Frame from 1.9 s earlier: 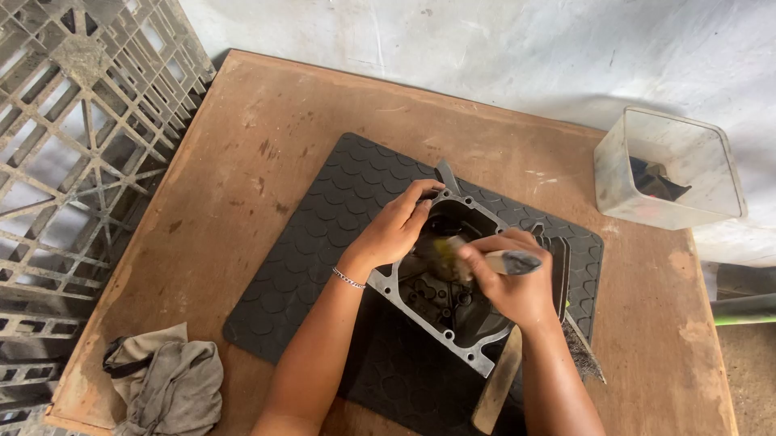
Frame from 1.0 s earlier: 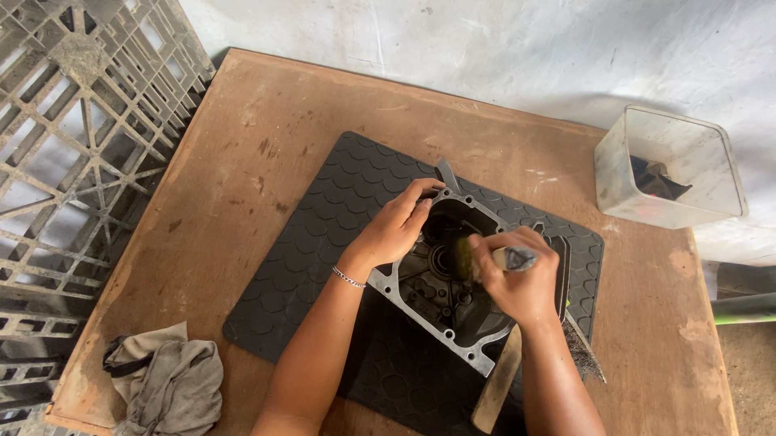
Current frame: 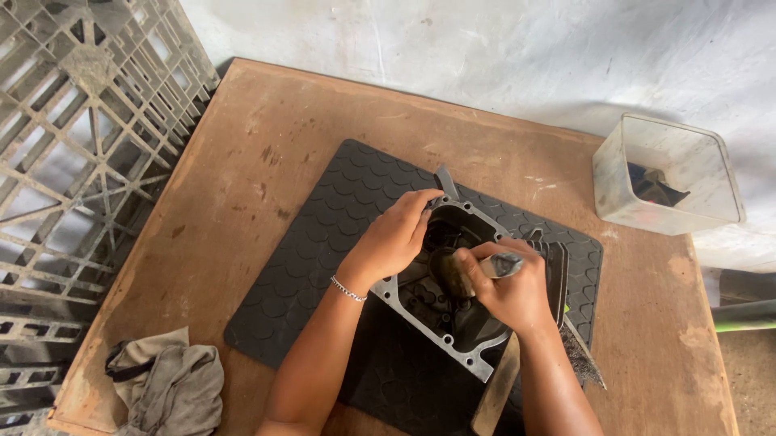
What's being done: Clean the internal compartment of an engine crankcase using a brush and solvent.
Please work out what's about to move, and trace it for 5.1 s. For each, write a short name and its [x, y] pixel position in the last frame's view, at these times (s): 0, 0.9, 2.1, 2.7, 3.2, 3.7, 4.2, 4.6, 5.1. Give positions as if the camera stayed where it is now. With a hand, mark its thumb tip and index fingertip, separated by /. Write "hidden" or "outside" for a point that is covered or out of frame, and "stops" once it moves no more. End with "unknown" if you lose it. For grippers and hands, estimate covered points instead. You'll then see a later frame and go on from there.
wooden-handled paintbrush with yellow band: [475, 269] [473, 268] [469, 270] [475, 268] [477, 264] [468, 281] [483, 266] [471, 275] [488, 254]
left hand: [426, 212]/[438, 188] [435, 303]/[440, 298] [421, 246]/[442, 226] [413, 259]/[442, 217] [421, 251]/[445, 221] [424, 253]/[448, 228] [423, 255]/[449, 231] stops
right hand: [462, 251]/[469, 265] [457, 250]/[468, 273] [454, 254]/[467, 274] [457, 254]/[468, 271] [459, 252]/[471, 261] [448, 272]/[461, 281] [467, 250]/[475, 266] [454, 258]/[468, 270] [475, 235]/[483, 252]

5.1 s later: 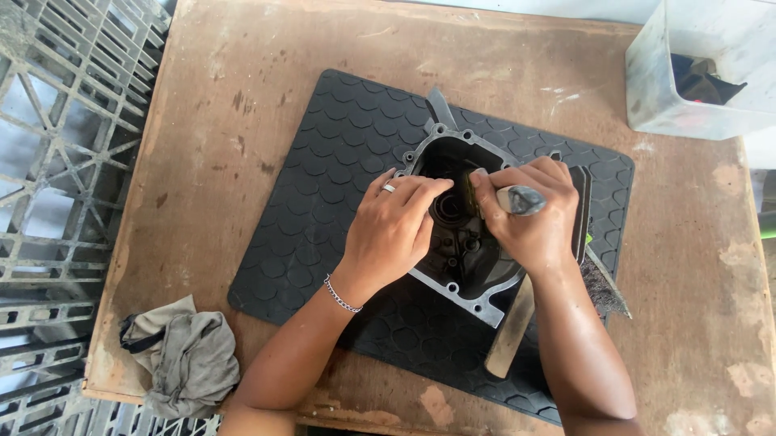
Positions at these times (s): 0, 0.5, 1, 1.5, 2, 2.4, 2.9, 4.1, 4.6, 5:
wooden-handled paintbrush with yellow band: [497, 197] [493, 212] [502, 192] [475, 226] [454, 226] [446, 220] [448, 217] [446, 212] [452, 221] [451, 207]
left hand: [422, 205]/[450, 182] [422, 207]/[448, 182] [423, 207]/[447, 184] [425, 208]/[447, 185] [457, 235]/[456, 205] [460, 227]/[463, 209] [463, 226]/[470, 203] [455, 223]/[457, 205] [461, 236]/[461, 216] [453, 229]/[447, 219]
right hand: [481, 177]/[491, 196] [480, 185]/[496, 216] [501, 159]/[500, 192] [456, 215]/[476, 225] [444, 235]/[460, 212] [503, 173]/[497, 171] [503, 208]/[500, 201] [482, 236]/[509, 272] stops

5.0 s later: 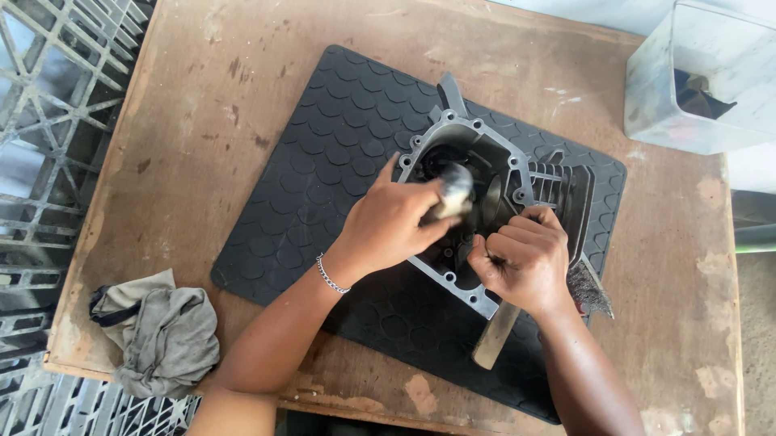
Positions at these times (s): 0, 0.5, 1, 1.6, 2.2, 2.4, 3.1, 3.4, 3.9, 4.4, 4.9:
wooden-handled paintbrush with yellow band: [449, 200] [457, 218] [448, 199] [438, 183] [447, 206] [446, 201] [449, 192] [448, 202] [454, 212] [454, 200] [453, 211]
left hand: [448, 222]/[444, 212] [451, 224]/[462, 211] [444, 217]/[433, 212] [443, 191]/[450, 181] [446, 208]/[461, 200] [447, 201]/[459, 196] [447, 198]/[461, 187] [451, 215]/[452, 202] [448, 213]/[462, 201] [448, 213]/[447, 199] [446, 224]/[449, 215]

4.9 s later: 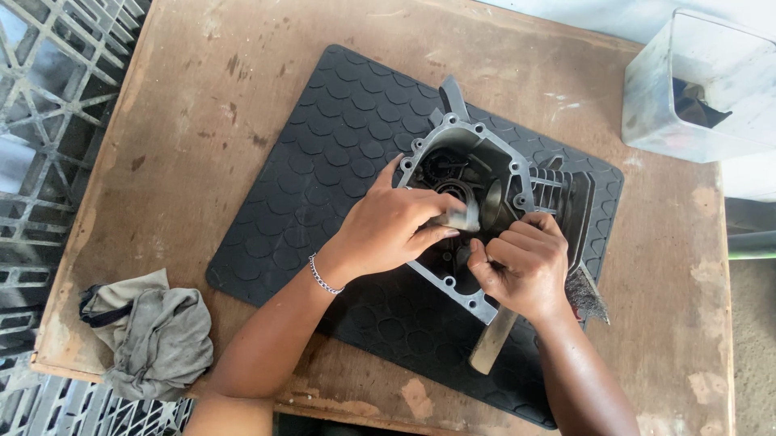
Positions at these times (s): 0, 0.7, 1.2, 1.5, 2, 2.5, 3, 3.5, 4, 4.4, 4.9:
wooden-handled paintbrush with yellow band: [453, 218] [456, 211] [457, 225] [466, 203] [448, 219] [445, 217] [448, 218] [448, 229] [449, 211] stops
left hand: [447, 231]/[450, 221] [452, 230]/[446, 217] [451, 231]/[462, 218] [456, 215]/[466, 198] [449, 234]/[443, 225] [454, 232]/[440, 222] [446, 230]/[435, 227] [449, 239]/[444, 228] [451, 222]/[446, 219] [451, 210]/[465, 200] [450, 210]/[460, 199]

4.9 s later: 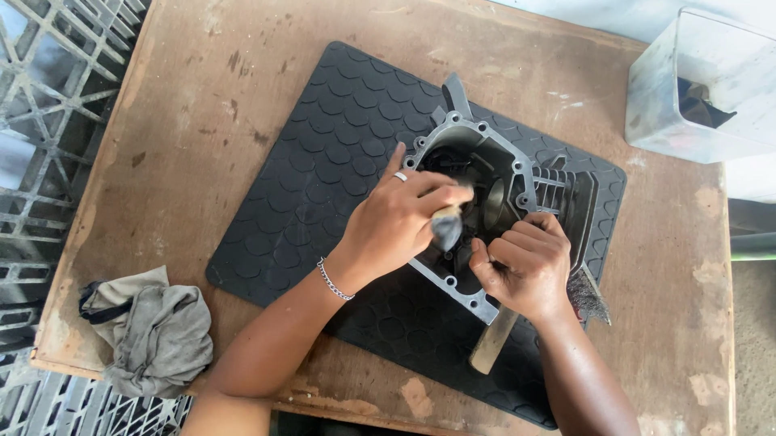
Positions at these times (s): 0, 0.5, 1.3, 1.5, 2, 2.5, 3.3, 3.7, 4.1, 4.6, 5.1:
left hand: [452, 210]/[462, 200] [455, 211]/[465, 203] [452, 214]/[465, 199] [459, 226]/[451, 216] [459, 220]/[446, 215] [457, 217]/[465, 206] [458, 208]/[463, 189] [460, 208]/[461, 190] [458, 209]/[460, 190] [461, 213]/[457, 190] [455, 200]/[465, 180]
right hand: [477, 235]/[501, 271] [476, 234]/[501, 270] [475, 232]/[501, 271] [475, 233]/[503, 270] [475, 233]/[501, 269] [476, 232]/[503, 269] [475, 239]/[491, 259] [484, 237]/[585, 204] [477, 236]/[576, 200] [469, 235]/[531, 178] [471, 239]/[475, 220]

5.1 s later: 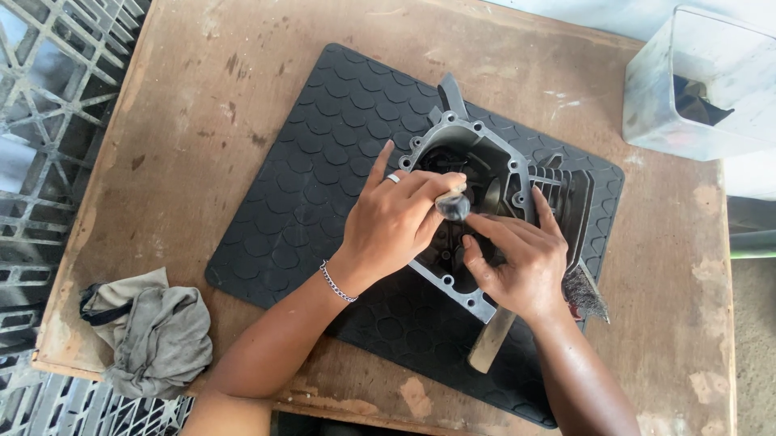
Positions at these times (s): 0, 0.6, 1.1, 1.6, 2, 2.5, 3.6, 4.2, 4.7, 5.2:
wooden-handled paintbrush with yellow band: [452, 199] [449, 207] [465, 230] [487, 215] [483, 209] [476, 240] [474, 241] [471, 234] [472, 212] [469, 224]
left hand: [451, 200]/[460, 180] [455, 203]/[468, 185] [456, 228]/[458, 216] [438, 217]/[463, 149] [431, 201]/[463, 154] [421, 197]/[469, 161] [433, 208]/[460, 187] [430, 204]/[459, 191] [433, 204]/[460, 191] [433, 210]/[456, 192]
right hand: [468, 238]/[471, 220] [466, 236]/[472, 234] [459, 250]/[488, 191] [471, 237]/[481, 213] [470, 242]/[480, 218] [468, 254]/[467, 244] [466, 260]/[468, 250] [460, 249]/[464, 242] [460, 243]/[466, 218] [459, 248]/[466, 231]

